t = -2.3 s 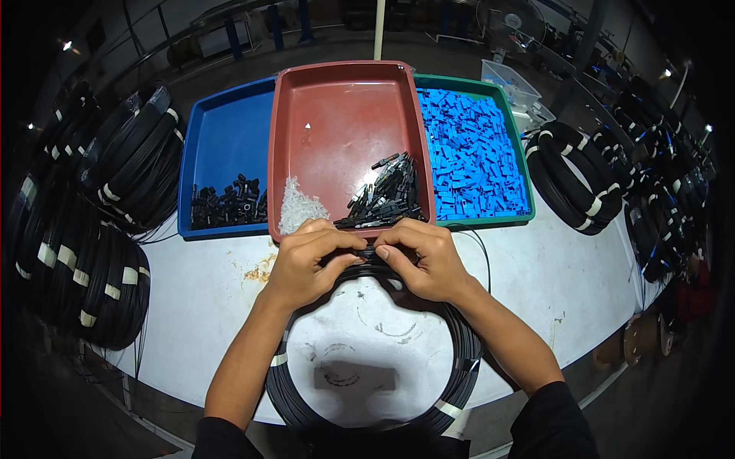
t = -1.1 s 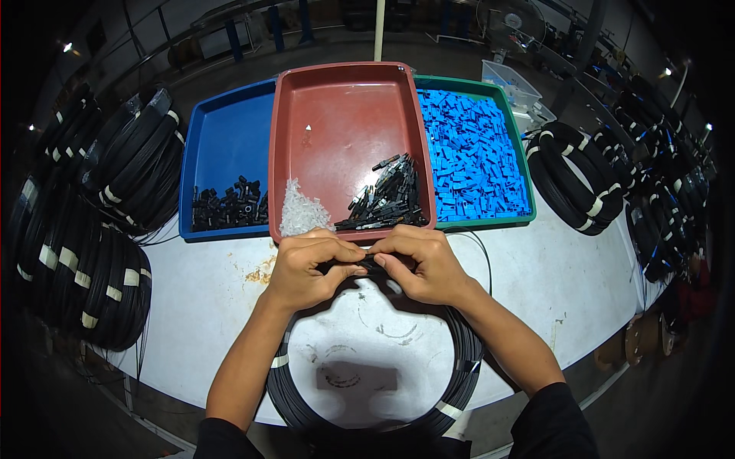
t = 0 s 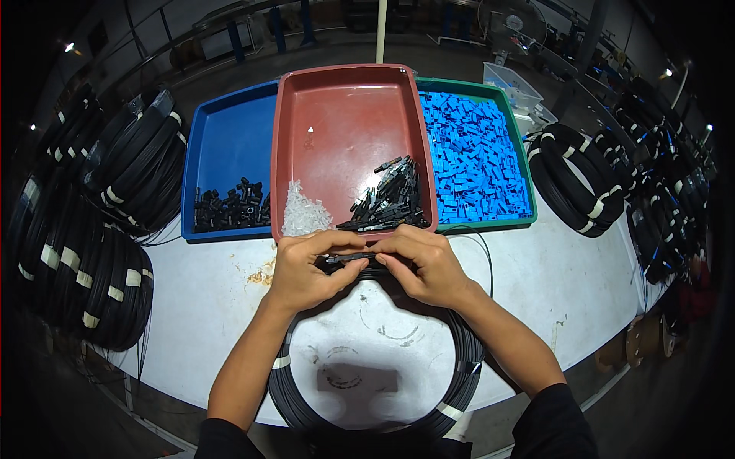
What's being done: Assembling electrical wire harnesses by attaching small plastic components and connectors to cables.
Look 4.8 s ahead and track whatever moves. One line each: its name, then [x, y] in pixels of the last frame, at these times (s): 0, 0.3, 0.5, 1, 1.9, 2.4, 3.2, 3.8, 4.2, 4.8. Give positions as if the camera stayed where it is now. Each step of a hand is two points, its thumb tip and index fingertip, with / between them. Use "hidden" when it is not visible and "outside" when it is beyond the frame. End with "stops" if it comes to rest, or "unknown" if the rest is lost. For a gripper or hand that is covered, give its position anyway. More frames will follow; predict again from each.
left hand: [362, 259]/[360, 243] [357, 255]/[351, 243] [358, 259]/[354, 249] [371, 262]/[366, 250] [365, 274]/[372, 270] [368, 275]/[375, 266] [371, 274]/[378, 265] [372, 275]/[374, 261] stops
right hand: [382, 260]/[379, 251] [383, 261]/[370, 241] [394, 259]/[382, 240] [393, 265]/[381, 249] [382, 278]/[385, 267] [381, 274]/[388, 265] [384, 273]/[388, 266] [392, 267]/[384, 259] stops

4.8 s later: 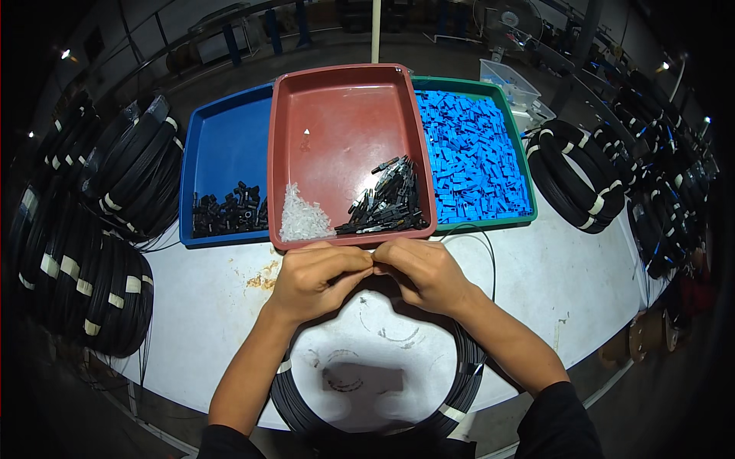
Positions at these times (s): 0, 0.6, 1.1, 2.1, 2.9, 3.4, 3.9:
black connector on cable end: hidden [349, 259] [351, 266] [371, 276] [376, 260] [384, 245] [383, 252]
small clear plastic cap: hidden hidden hidden hidden [318, 216] [364, 243] [366, 252]
left hand: [368, 273]/[367, 264] [353, 260]/[345, 239] [356, 271]/[346, 257] [310, 207]/[317, 202] [331, 219]/[329, 213] [358, 249]/[360, 240] [361, 257]/[362, 246]
right hand: [388, 270]/[384, 263] [390, 273]/[367, 257] [388, 279]/[361, 265] [391, 283]/[379, 272] [390, 267]/[386, 256] [399, 247]/[397, 239] [397, 253]/[397, 246]

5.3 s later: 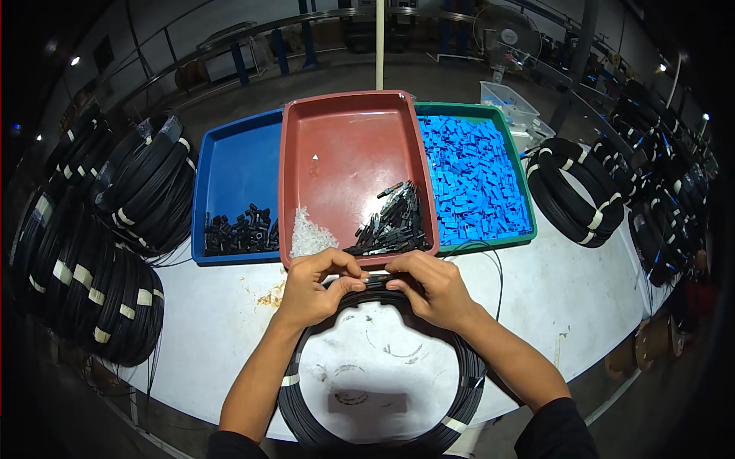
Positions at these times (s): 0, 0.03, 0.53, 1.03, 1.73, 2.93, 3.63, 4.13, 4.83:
black connector on cable end: [380, 278] [380, 278] [380, 296] [378, 292] [376, 289] [461, 223] [450, 235] [437, 241] [382, 277]
blue plastic connector housing: hidden hidden hidden hidden hidden hidden hidden [402, 192] [359, 271]
left hand: [365, 283]/[357, 273] [365, 283]/[358, 272] [354, 290]/[370, 289] [353, 282]/[366, 284] [357, 282]/[365, 280] [435, 222]/[445, 212] [463, 176]/[464, 164] [406, 199]/[403, 193] [364, 271]/[362, 265]
right hand: [391, 285]/[396, 273] [390, 284]/[395, 273] [392, 298]/[396, 288] [389, 293]/[396, 286] [386, 291]/[394, 282] [464, 232]/[469, 229] [455, 244]/[460, 239] [446, 246]/[448, 242] [392, 283]/[393, 274]

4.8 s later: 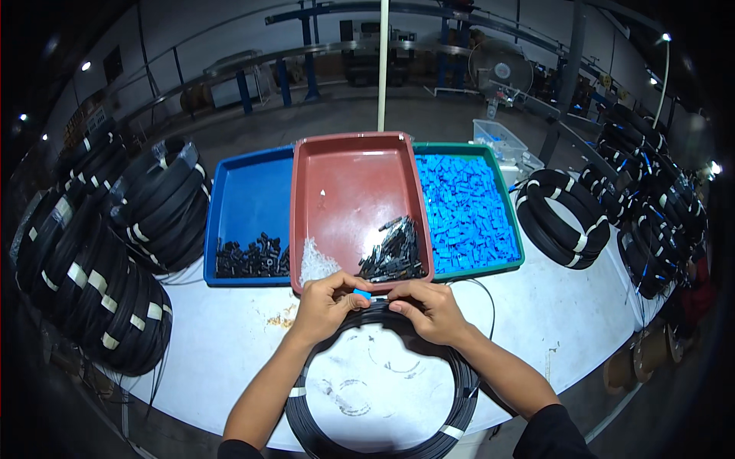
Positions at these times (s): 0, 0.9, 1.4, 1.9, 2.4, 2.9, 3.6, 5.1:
black connector on cable end: [382, 299] [384, 307] [384, 309] [383, 307] [384, 298] [384, 298] [387, 306] [389, 319]
blue plastic connector housing: [362, 295] hidden hidden hidden [358, 295] [357, 298] [371, 306] [373, 322]
left hand: [367, 295]/[364, 290] [375, 309]/[373, 301] [378, 310]/[372, 305] [374, 307]/[370, 303] [365, 296]/[362, 290] [366, 303]/[353, 291] [378, 316]/[371, 303] [383, 329]/[375, 322]
right hand: [392, 305]/[392, 297] [389, 324]/[384, 306] [390, 323]/[383, 309] [388, 324]/[383, 308] [398, 303]/[399, 289] [400, 304]/[405, 294] [395, 310]/[399, 299] [395, 323]/[398, 314]

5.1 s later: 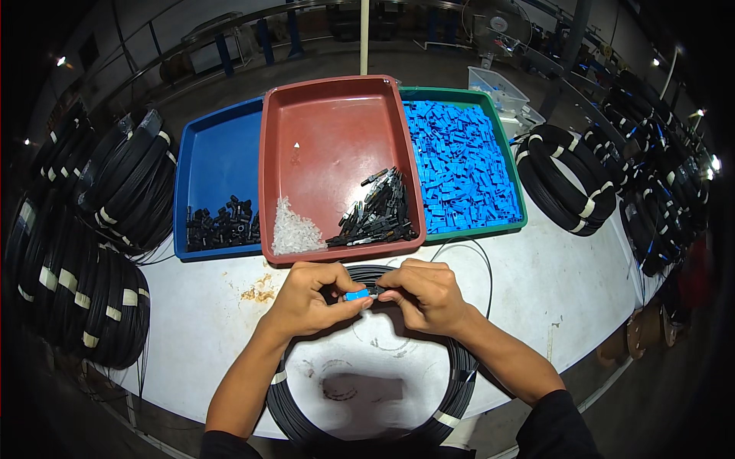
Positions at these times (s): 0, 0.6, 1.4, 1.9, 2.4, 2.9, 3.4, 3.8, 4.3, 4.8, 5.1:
left hand: [367, 303]/[358, 295] [365, 299]/[356, 291] [371, 295]/[380, 282] [369, 294]/[374, 290] [369, 299]/[373, 290] [366, 291]/[369, 281] [366, 276]/[375, 265] [359, 283]/[361, 270] [370, 294]/[375, 283] stops
right hand: [381, 296]/[384, 286] [386, 295]/[385, 284] [385, 295]/[387, 284] [386, 301]/[389, 293] [386, 299]/[388, 290] [384, 293]/[385, 278] [388, 267]/[392, 261] [381, 285]/[378, 281] [385, 296]/[386, 290] [390, 295]/[394, 296] [394, 300]/[388, 296]

